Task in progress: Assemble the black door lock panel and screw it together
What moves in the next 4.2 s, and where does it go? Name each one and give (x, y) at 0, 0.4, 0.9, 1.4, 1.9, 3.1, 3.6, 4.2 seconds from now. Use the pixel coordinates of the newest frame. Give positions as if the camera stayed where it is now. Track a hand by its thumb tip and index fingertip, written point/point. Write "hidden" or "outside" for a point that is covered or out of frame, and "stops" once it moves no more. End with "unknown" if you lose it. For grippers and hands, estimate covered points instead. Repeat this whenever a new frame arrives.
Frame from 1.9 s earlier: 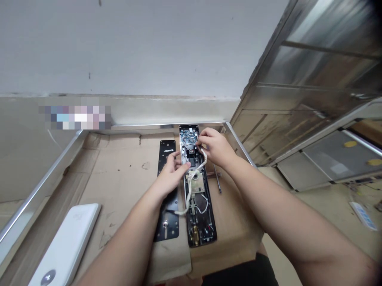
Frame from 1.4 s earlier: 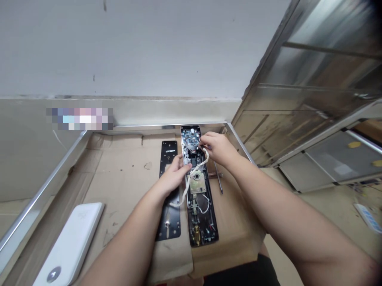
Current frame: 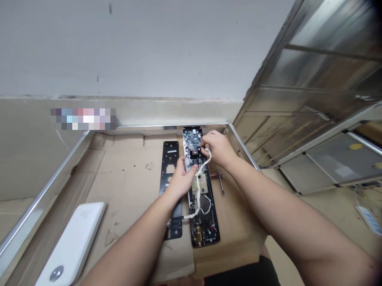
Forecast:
white wrapped cable: (199, 188) (197, 188) (195, 185) (197, 187) (192, 184) (191, 183) (190, 184) (187, 184)
left hand: (197, 164)/(190, 157) (199, 165)/(190, 155) (199, 165)/(190, 154) (206, 170)/(191, 154) (207, 178)/(191, 155) stops
right hand: (203, 148)/(203, 149) (203, 149)/(203, 149) (203, 149)/(203, 149) (202, 148)/(202, 148) (203, 149)/(201, 149) (202, 149)/(201, 149) (204, 149)/(201, 148) (200, 170)/(200, 167)

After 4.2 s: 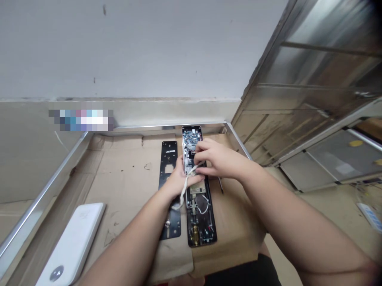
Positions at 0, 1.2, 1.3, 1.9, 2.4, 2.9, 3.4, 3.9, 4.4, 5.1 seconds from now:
black metal back plate: (165, 180) (168, 189) (169, 188) (159, 185) (137, 187) (127, 183) (182, 186) (186, 185) (189, 186) (203, 188)
white wrapped cable: (185, 184) (195, 120) (195, 121) (184, 126) (169, 155) (166, 167) (163, 165) (179, 205) stops
left hand: (204, 176)/(190, 155) (175, 176)/(166, 166) (172, 170)/(167, 166) (161, 152)/(160, 156) (155, 148)/(154, 151) (136, 145)/(146, 152) (181, 153)/(179, 162) (183, 153)/(181, 160) (186, 155)/(184, 161) (188, 161)/(188, 160)
right hand: (198, 169)/(198, 167) (203, 152)/(205, 151) (202, 153)/(204, 151) (199, 150)/(201, 153) (197, 159)/(194, 161) (197, 161)/(194, 164) (197, 159)/(194, 154) (200, 152)/(198, 147) (188, 156)/(186, 151) (195, 155)/(192, 150)

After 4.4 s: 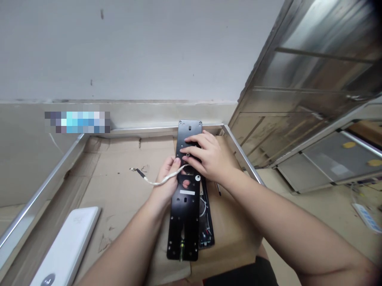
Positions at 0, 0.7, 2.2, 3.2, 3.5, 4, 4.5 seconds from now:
black metal back plate: (187, 188) (200, 191) (195, 187) stops
left hand: (184, 157)/(181, 163) (186, 164)/(185, 162) (190, 164)/(190, 159) stops
right hand: (185, 158)/(183, 154) (193, 157)/(189, 152) (191, 157)/(193, 155) (195, 143)/(198, 140) (194, 144)/(196, 149) stops

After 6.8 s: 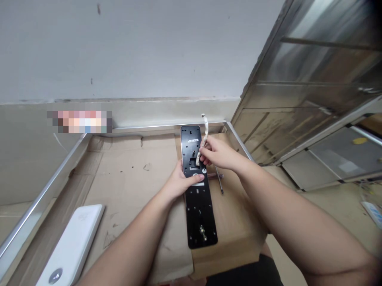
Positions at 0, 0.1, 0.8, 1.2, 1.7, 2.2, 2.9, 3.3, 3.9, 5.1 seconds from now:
white wrapped cable: (205, 135) (203, 138) (173, 198) stops
purple and red handled screwdriver: (219, 180) (219, 180) (219, 180) (219, 180) (219, 180) (219, 180) (219, 180) (213, 162) (217, 161) (214, 129)
small black screw: (133, 168) (133, 168) hidden hidden hidden hidden hidden hidden (134, 167) (161, 160)
left hand: (204, 176)/(195, 160) (204, 175)/(194, 160) (200, 187)/(194, 158) (201, 187)/(196, 158) (200, 198)/(198, 156) (201, 195)/(196, 155) (200, 194)/(196, 155) (190, 200)/(197, 167) (134, 170)/(133, 165) (158, 161)/(155, 157)
right hand: (200, 150)/(201, 149) (199, 150)/(202, 150) (197, 168)/(197, 161) (197, 147)/(196, 151) (196, 142)/(196, 151) (195, 140)/(195, 151) (195, 142)/(196, 152) (209, 159)/(215, 152) (211, 163)/(210, 154) (214, 125)/(237, 105)

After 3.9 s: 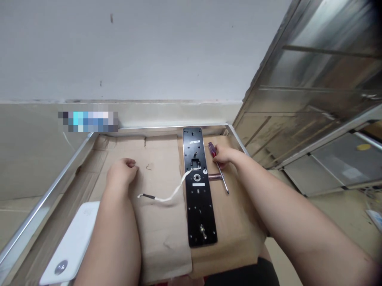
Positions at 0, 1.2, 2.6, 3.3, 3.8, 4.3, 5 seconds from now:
purple and red handled screwdriver: (217, 163) (215, 132) (215, 130) (218, 128) (221, 127) stops
small black screw: (136, 166) (165, 160) (176, 156) (182, 160) (187, 162) stops
left hand: (136, 170)/(135, 164) (161, 161)/(158, 157) (177, 161)/(174, 156) (183, 166)/(180, 163) (186, 167)/(184, 164) stops
right hand: (212, 165)/(211, 156) (215, 128)/(238, 109) (218, 125)/(240, 109) (223, 124)/(247, 99) (223, 121)/(252, 97) (222, 124)/(252, 95) (225, 123)/(255, 95)

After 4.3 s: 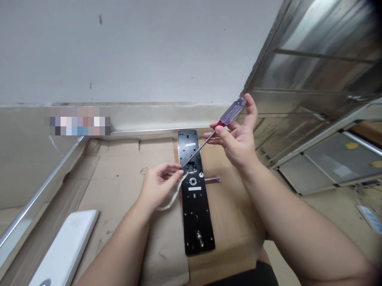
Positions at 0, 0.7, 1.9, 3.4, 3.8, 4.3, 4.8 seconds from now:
purple and red handled screwdriver: (217, 130) (218, 129) (218, 129) (191, 95) (179, 94) (180, 91) (181, 91)
small black screw: (182, 168) (180, 168) (179, 164) (175, 131) stops
left hand: (185, 172)/(183, 169) (182, 172)/(180, 169) (184, 173)/(178, 160) (195, 186)/(180, 155) stops
right hand: (217, 126)/(246, 96) (220, 125)/(250, 97) (218, 129)/(255, 96) (185, 97)/(210, 50) (176, 80)/(178, 43) (176, 57)/(181, 53) (173, 59)/(183, 56)

